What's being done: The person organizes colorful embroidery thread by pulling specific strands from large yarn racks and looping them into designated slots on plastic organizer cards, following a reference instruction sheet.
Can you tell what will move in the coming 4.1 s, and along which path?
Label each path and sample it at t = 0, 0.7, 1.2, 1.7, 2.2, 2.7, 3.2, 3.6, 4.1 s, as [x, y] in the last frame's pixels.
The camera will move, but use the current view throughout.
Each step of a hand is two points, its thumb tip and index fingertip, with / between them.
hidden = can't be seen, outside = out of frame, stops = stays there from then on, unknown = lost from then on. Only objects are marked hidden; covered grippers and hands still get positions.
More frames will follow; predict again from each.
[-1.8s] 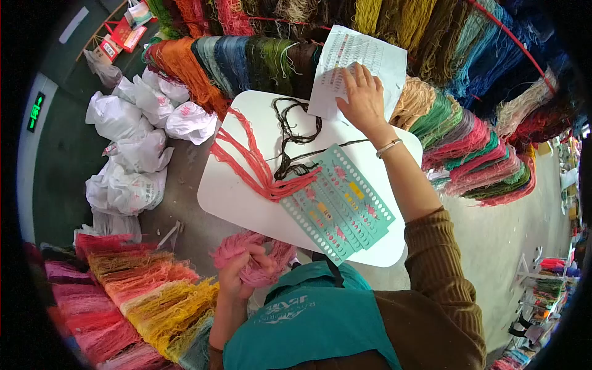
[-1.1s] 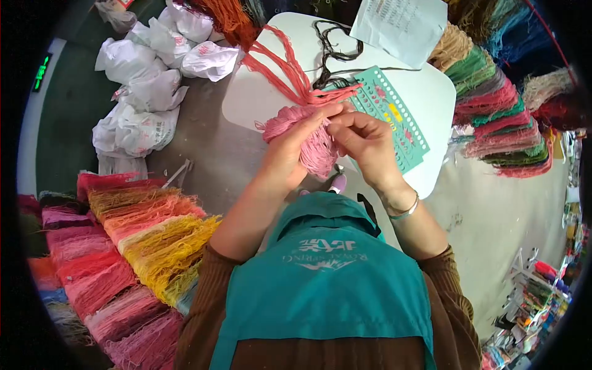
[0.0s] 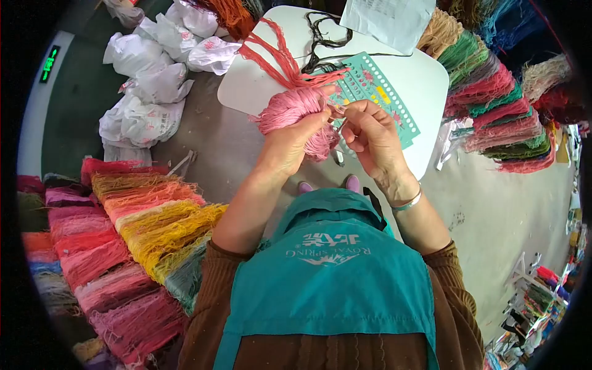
pink thread skein: [296, 113] [306, 119] [297, 135] [250, 191] [215, 194] [275, 114] [277, 120] [278, 115] [273, 106]
left hand: [330, 112]/[332, 88] [342, 113]/[330, 85] [312, 137]/[319, 143] [151, 218]/[155, 230] [173, 190]/[181, 162] [292, 97]/[297, 97] [297, 97]/[302, 101] [305, 100]/[308, 103] [296, 94]/[301, 105]
right hand: [352, 110]/[350, 114] [352, 112]/[350, 113] [352, 113]/[349, 121] [545, 97]/[541, 92] [483, 52]/[473, 39] [306, 98]/[289, 83] [313, 87]/[314, 86] [313, 86]/[314, 83] [308, 90]/[311, 84]

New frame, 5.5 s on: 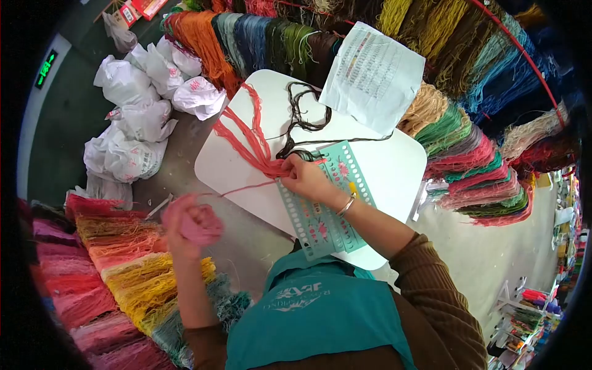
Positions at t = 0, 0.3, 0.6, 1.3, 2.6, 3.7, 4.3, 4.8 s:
pink thread skein: [196, 224] [245, 219] [257, 212] [251, 210] [192, 243] [258, 203] [260, 195] [260, 195]
teal thread organizer card: [305, 217] [300, 235] [300, 235] [300, 235] [300, 235] hidden hidden hidden
left hand: [176, 210]/[189, 199] [248, 198]/[264, 181] [263, 194]/[279, 179] [273, 201]/[279, 186] [170, 219]/[177, 211] [295, 185]/[297, 191] [288, 177]/[292, 187] [286, 183]/[289, 192]
right hand: [286, 181]/[288, 170] [259, 205]/[257, 201] [274, 200]/[269, 198] [285, 200]/[283, 201] [424, 155]/[414, 142] [303, 176]/[303, 176] [301, 179]/[300, 177] [298, 181]/[298, 177]

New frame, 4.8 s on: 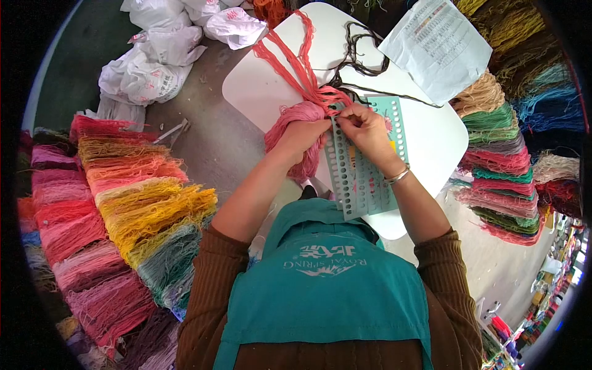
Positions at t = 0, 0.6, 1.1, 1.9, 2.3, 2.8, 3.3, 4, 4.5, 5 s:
pink thread skein: [294, 128] [298, 128] [300, 121] [235, 160] [298, 153] [306, 139] [301, 135] [300, 135] [299, 133] [232, 159]
teal thread organizer card: [352, 166] [357, 167] [353, 163] [353, 169] [351, 187] stops
left hand: [328, 120]/[328, 132] [333, 124]/[335, 131] [324, 110]/[316, 124] [222, 131]/[252, 116] [305, 125]/[331, 114] [333, 132]/[340, 113] [331, 130]/[339, 112] [329, 126]/[335, 111] [326, 125]/[334, 108] [162, 132]/[161, 147]
right hand: [341, 122]/[342, 118] [333, 121]/[342, 106] [341, 113]/[346, 112] [333, 125]/[334, 118] [324, 137]/[320, 136] [350, 128]/[347, 131] [349, 129]/[346, 129] [343, 133]/[343, 131] [350, 128]/[349, 126] [501, 130]/[500, 139]

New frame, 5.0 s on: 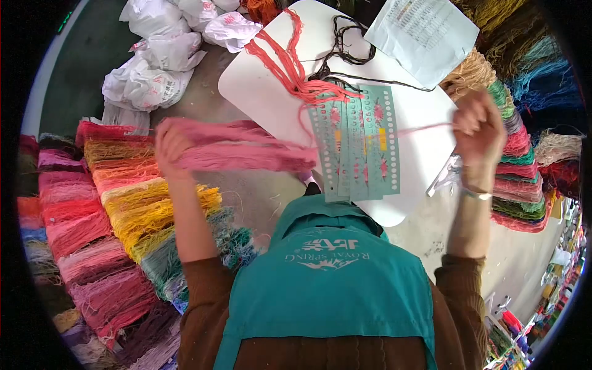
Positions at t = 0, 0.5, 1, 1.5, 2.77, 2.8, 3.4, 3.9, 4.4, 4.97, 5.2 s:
pink thread skein: [227, 148] [178, 164] [180, 154] [269, 139] [299, 115] [298, 115] [299, 116] [296, 107] [303, 111] [190, 108] [194, 108]
teal thread organizer card: [353, 148] [353, 148] [353, 148] [353, 148] [349, 147] [349, 147] [349, 154] [343, 151] [342, 151] [246, 113] [240, 113]
left hand: [161, 125]/[160, 139] [134, 137]/[139, 142] [118, 146]/[122, 150] [274, 113]/[291, 102] [345, 111]/[346, 108] [343, 111]/[345, 108] [343, 108]/[343, 118] [334, 103]/[329, 118] [353, 106]/[347, 116] [142, 83]/[141, 94] [158, 75]/[162, 81]
right hand: [486, 97]/[486, 106] [562, 201]/[560, 199] [565, 245]/[565, 246] [380, 124]/[371, 99] [361, 96]/[362, 99] [362, 96]/[363, 98] [358, 106]/[359, 105] [349, 107]/[354, 103] [347, 98]/[349, 97] [351, 111]/[354, 100] [348, 109]/[352, 98]

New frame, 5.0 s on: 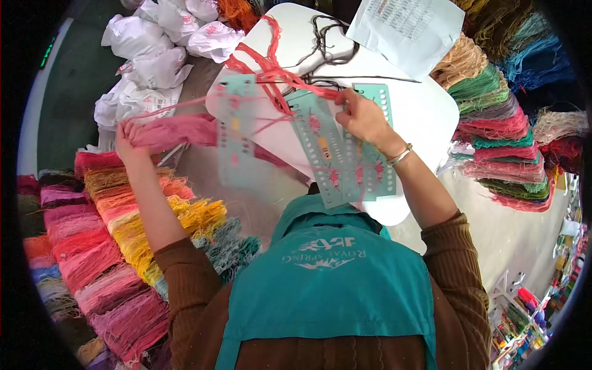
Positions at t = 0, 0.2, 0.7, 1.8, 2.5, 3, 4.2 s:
pink thread skein: [180, 132] [182, 137] [143, 171] [148, 189] [242, 188] [260, 169] [176, 200]
teal thread organizer card: [236, 129] [228, 135] [256, 129] [324, 118] [327, 133] stops
left hand: [129, 115]/[129, 126] [141, 110]/[146, 115] [41, 122]/[48, 135] [90, 193]/[93, 192] [226, 174]/[255, 138] [259, 149]/[282, 119] [127, 189]/[134, 178]
right hand: [340, 116]/[342, 104] [337, 115]/[340, 102] [249, 124]/[249, 108] [316, 105]/[322, 100] [253, 164]/[251, 163] [296, 134]/[294, 138] [569, 206]/[569, 201]

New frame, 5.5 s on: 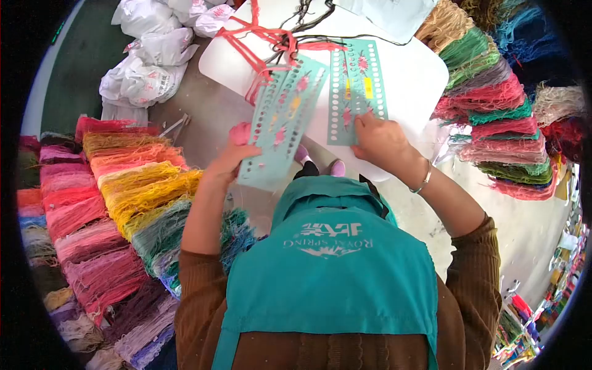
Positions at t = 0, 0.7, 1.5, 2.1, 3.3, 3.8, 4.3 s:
pink thread skein: [240, 137] [272, 105] [273, 30] [314, 68] [312, 75] stops
teal thread organizer card: [264, 125] [301, 92] hidden hidden hidden hidden hidden
teal thread organizer card: [276, 120] [313, 84] hidden hidden hidden hidden hidden
teal thread organizer card: [289, 118] [332, 86] stops
teal thread organizer card: [345, 92] [362, 86] [357, 67] [368, 82] [355, 91] stops
teal thread organizer card: [369, 89] [386, 88] stops
left hand: [262, 151]/[266, 129] [300, 109]/[301, 105] [350, 22]/[356, 28] [365, 35]/[366, 43] [353, 55]/[350, 64] [354, 50]/[354, 58] [356, 55]/[353, 63]
right hand: [357, 147]/[360, 122] [369, 132]/[367, 115] [366, 45]/[369, 13] [385, 46]/[385, 47] [368, 57]/[368, 55] [361, 56]/[364, 57] [356, 45]/[365, 56]

